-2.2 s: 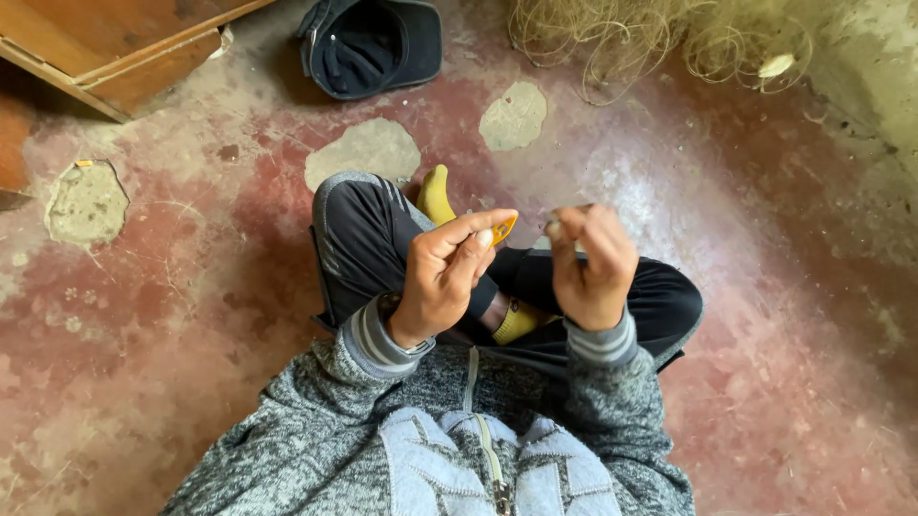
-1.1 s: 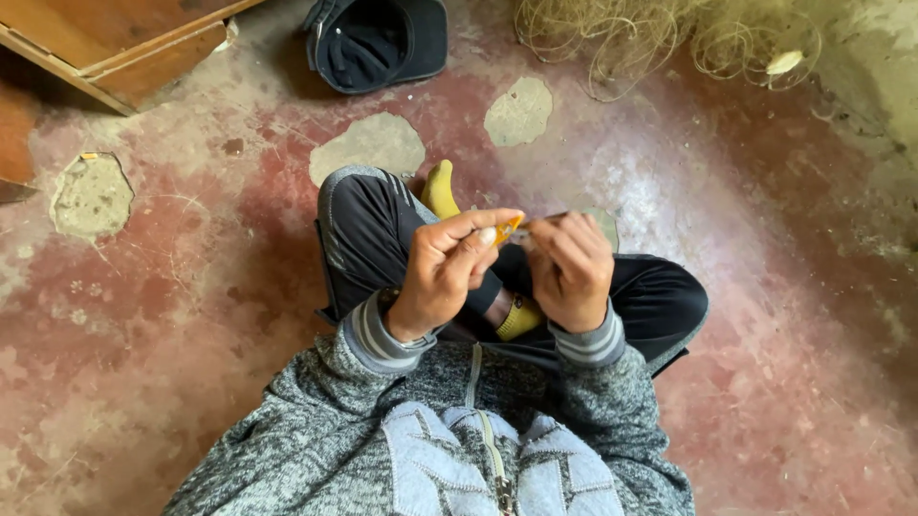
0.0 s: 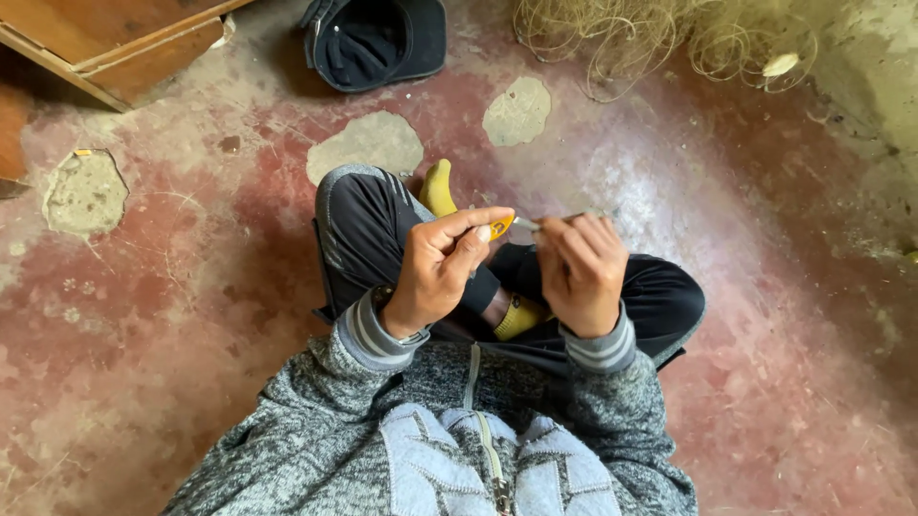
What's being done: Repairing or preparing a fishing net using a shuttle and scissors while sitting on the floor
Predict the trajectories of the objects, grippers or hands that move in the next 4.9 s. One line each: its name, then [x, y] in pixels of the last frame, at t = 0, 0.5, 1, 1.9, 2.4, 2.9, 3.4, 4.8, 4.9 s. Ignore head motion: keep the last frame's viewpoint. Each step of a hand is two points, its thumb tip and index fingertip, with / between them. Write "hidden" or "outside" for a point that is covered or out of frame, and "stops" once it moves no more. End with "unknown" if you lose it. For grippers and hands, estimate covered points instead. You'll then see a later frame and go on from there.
orange plastic netting shuttle: [495, 231] [503, 236] [498, 234] [497, 238] [485, 233] [491, 236] [471, 251] [480, 223] [478, 221]
small dark-handled scissors: [536, 228] [517, 239] [530, 225] [545, 208] [528, 236] [514, 236] [554, 203] [528, 213] [509, 229]
left hand: [487, 233]/[509, 220] [491, 233]/[517, 215] [487, 233]/[510, 210] [487, 237]/[510, 216] [476, 237]/[501, 220] [483, 239]/[505, 225] [484, 244]/[506, 225] [476, 229]/[492, 212] [477, 228]/[490, 208]
right hand: [541, 229]/[539, 224] [519, 237]/[515, 232] [534, 223]/[530, 221] [547, 207]/[542, 206] [533, 237]/[526, 228] [517, 239]/[515, 231] [559, 207]/[554, 206] [529, 217]/[522, 215] [512, 235]/[505, 232]

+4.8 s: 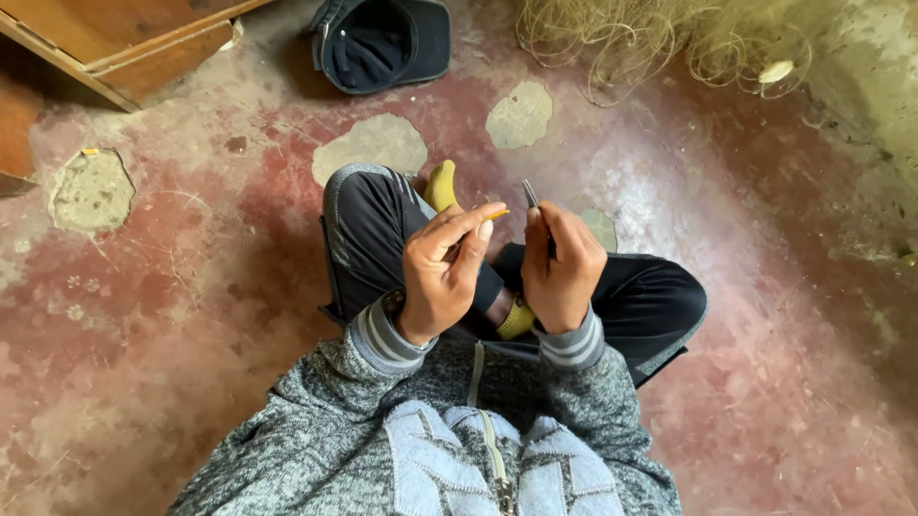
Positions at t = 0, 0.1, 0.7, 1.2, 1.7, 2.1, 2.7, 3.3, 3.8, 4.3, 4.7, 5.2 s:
orange plastic netting shuttle: [491, 216] [489, 215] [500, 216] [492, 199] [492, 158] [519, 188] [530, 173] [529, 194] [525, 179] [525, 192] [524, 195] [520, 204]
small dark-handled scissors: [536, 208] [519, 223] [574, 203] [569, 192] [570, 236] [581, 193] [593, 173] [590, 202] [572, 246] [530, 213] [515, 223] [541, 211]
left hand: [486, 222]/[503, 205] [488, 221]/[500, 202] [495, 221]/[512, 210] [499, 207]/[500, 178] [484, 163]/[489, 148] [492, 191]/[505, 183] [504, 186]/[515, 191] [506, 201]/[516, 206] [501, 190]/[513, 198] [505, 201]/[513, 209] [504, 201]/[513, 211] [502, 208]/[509, 218]
right hand: [538, 212]/[531, 210] [521, 229]/[515, 226] [567, 190]/[558, 190] [533, 176]/[531, 184] [585, 161]/[559, 182] [547, 169]/[543, 161] [603, 164]/[583, 169] [579, 176]/[572, 173] [554, 209]/[542, 210] [536, 213]/[530, 214] [523, 226]/[517, 221] [548, 214]/[542, 210]

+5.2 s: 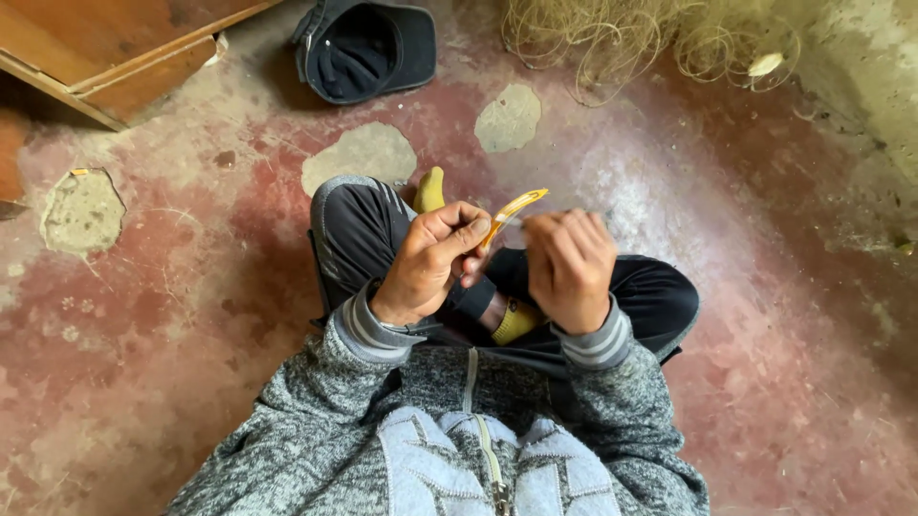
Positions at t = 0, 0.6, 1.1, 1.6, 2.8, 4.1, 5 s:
orange plastic netting shuttle: [503, 215] [508, 218] [515, 232] [519, 235] [507, 240] [479, 232] [481, 235]
small dark-handled scissors: [522, 224] [548, 220] [567, 218] [556, 236] [509, 259] [546, 211] [525, 268]
left hand: [485, 220]/[492, 229] [489, 226]/[496, 233] [495, 239]/[499, 249] [495, 247]/[502, 256] [496, 238]/[507, 247] [470, 223]/[475, 237] [471, 234]/[479, 256]
right hand: [529, 227]/[524, 223] [523, 243]/[521, 253] [563, 209]/[558, 206] [557, 226]/[544, 204] [522, 258]/[511, 253] [556, 215]/[545, 209] [515, 239]/[503, 241]

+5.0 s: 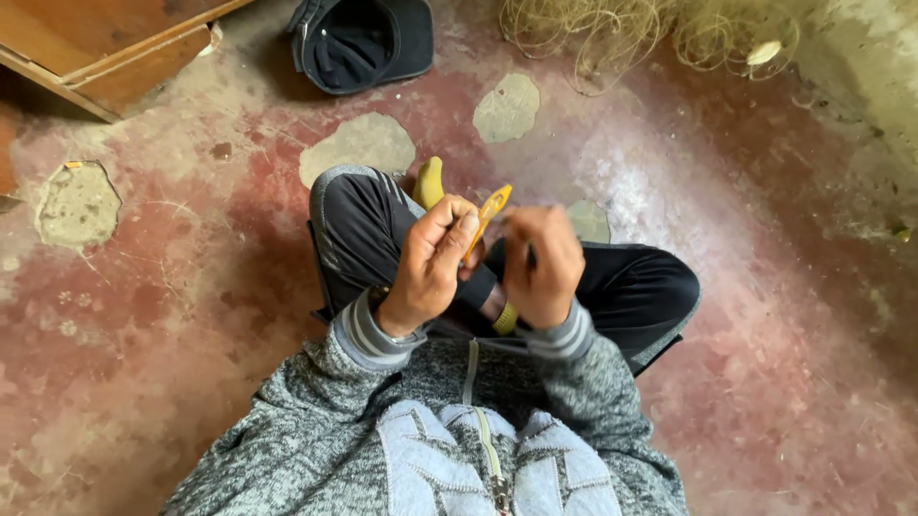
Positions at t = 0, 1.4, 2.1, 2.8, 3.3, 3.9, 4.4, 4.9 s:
orange plastic netting shuttle: [483, 218] [483, 226] [484, 238] [474, 235] [471, 235] [465, 229] [469, 238] [470, 236]
small dark-handled scissors: [528, 251] [507, 211] [495, 244] [512, 230] [530, 235] [534, 258] [532, 253] [489, 261]
left hand: [473, 217]/[482, 239] [474, 222]/[480, 236] [480, 230]/[480, 250] [472, 224]/[473, 241] [460, 230]/[466, 252] [452, 225]/[461, 241] [464, 234]/[464, 250] [463, 229]/[464, 249]
right hand: [518, 221]/[505, 223] [524, 217]/[508, 216] [506, 246]/[499, 235] [525, 236]/[511, 234] [526, 218]/[513, 216] [519, 234]/[507, 230] [522, 228]/[514, 223] [500, 261]/[496, 262]

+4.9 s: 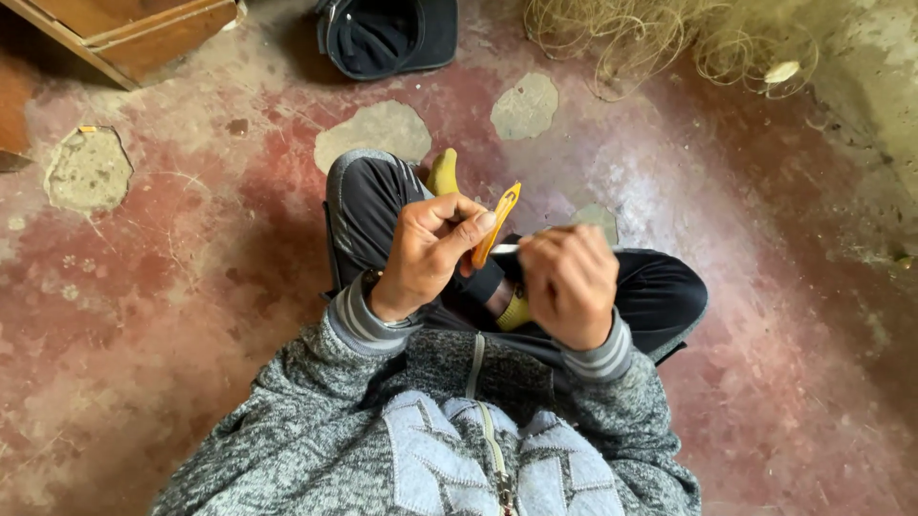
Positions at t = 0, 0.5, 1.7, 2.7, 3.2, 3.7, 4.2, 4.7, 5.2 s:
orange plastic netting shuttle: [498, 222] [499, 224] [499, 227] [492, 220] [500, 217] [501, 194] [506, 202] [519, 213] [519, 211]
small dark-handled scissors: [516, 248] [497, 264] [500, 250] [580, 224] [549, 229] [558, 234] [549, 209] [530, 211] [529, 204]
left hand: [492, 215]/[491, 235] [489, 214]/[491, 234] [491, 222]/[490, 239] [474, 203]/[481, 211] [491, 198]/[491, 195] [497, 200]/[503, 183] [503, 190]/[518, 189] [514, 219]/[532, 197] [518, 221]/[532, 185]
right hand: [528, 249]/[522, 250] [510, 261]/[502, 255] [514, 253]/[504, 251] [581, 230]/[573, 217] [514, 226]/[513, 211] [530, 209]/[524, 211] [553, 220]/[543, 208] [539, 211]/[533, 207] [546, 203]/[536, 200]

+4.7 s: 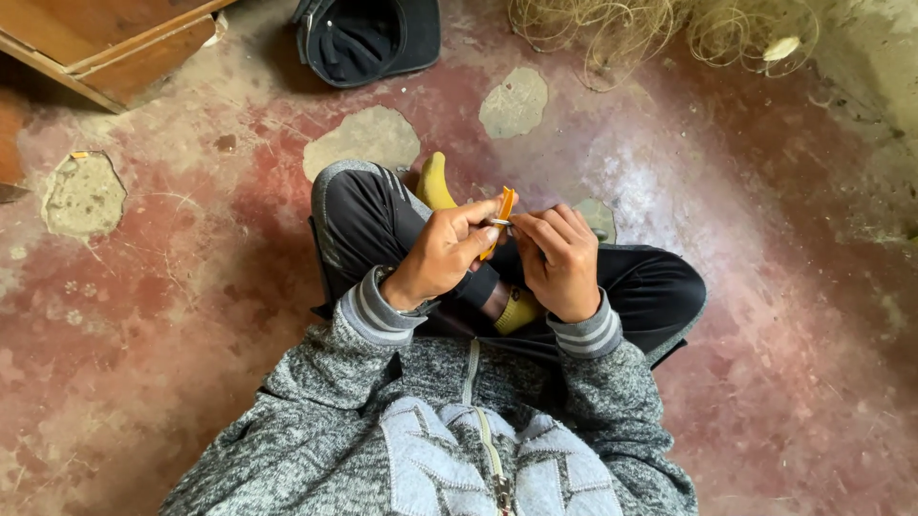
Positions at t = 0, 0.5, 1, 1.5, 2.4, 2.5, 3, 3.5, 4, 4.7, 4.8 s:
orange plastic netting shuttle: [501, 224] [500, 221] [505, 233] [502, 218] [548, 149] [545, 143] [560, 140] [557, 145] [544, 159] [526, 162] [521, 160]
small dark-handled scissors: [509, 224] [508, 216] [575, 190] [582, 189] [609, 173] [609, 177] [562, 161] [560, 161] [602, 156] [563, 159] [578, 148]
left hand: [496, 230]/[513, 207] [500, 232]/[514, 194] [502, 246]/[526, 225] [505, 231]/[519, 201] [536, 160]/[548, 162] [532, 154]/[547, 155] [541, 157]/[545, 159] [539, 158]/[547, 169] [532, 171]/[536, 179] [515, 176]/[517, 181] [510, 171]/[511, 177]
right hand: [518, 224]/[511, 220] [525, 215]/[515, 213] [557, 185]/[548, 176] [578, 182]/[568, 175] [642, 126]/[588, 118] [619, 141]/[592, 131] [563, 162]/[561, 156] [570, 161]/[562, 157] [595, 145]/[589, 143] [567, 155]/[557, 155] [576, 142]/[574, 142]

